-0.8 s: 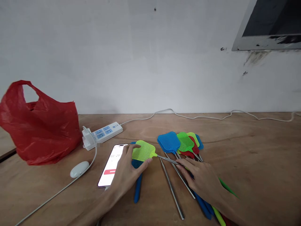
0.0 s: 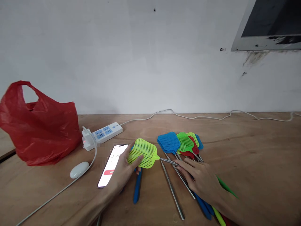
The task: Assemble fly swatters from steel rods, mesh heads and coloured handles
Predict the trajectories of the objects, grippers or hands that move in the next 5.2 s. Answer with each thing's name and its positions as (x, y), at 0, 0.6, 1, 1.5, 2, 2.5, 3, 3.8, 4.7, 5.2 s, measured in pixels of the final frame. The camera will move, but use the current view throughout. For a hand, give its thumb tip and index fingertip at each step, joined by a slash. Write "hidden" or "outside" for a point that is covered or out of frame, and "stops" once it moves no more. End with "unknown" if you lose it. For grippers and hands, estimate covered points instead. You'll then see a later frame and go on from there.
lime-green fly swatter: (145, 154) (147, 152) (135, 161) (140, 159) (132, 157) (142, 162) (145, 166) (175, 132) (175, 137) (175, 137)
steel rod: (181, 176) (181, 176) (181, 176) (181, 176) (181, 176) (181, 176) (181, 176) (181, 176) (181, 176) (184, 170)
blue handle: (137, 188) (137, 188) (137, 188) (137, 188) (137, 188) (137, 188) (137, 188) (137, 188) (141, 178) (150, 177)
left hand: (145, 153)/(141, 140) (145, 154)/(140, 135) (165, 172)/(160, 173) (166, 174)/(163, 176) (159, 171)/(154, 176) (135, 146)/(137, 139) (144, 150)/(143, 159) (148, 161)/(145, 169) (148, 173)/(138, 182) (154, 175)/(149, 181)
right hand: (180, 167)/(173, 161) (181, 162)/(177, 163) (182, 172)/(178, 174) (186, 174)/(180, 174) (195, 179)/(193, 185) (201, 180)/(202, 187) (194, 187)/(197, 196) (197, 162)/(191, 154) (177, 169)/(181, 171) (182, 160)/(186, 166)

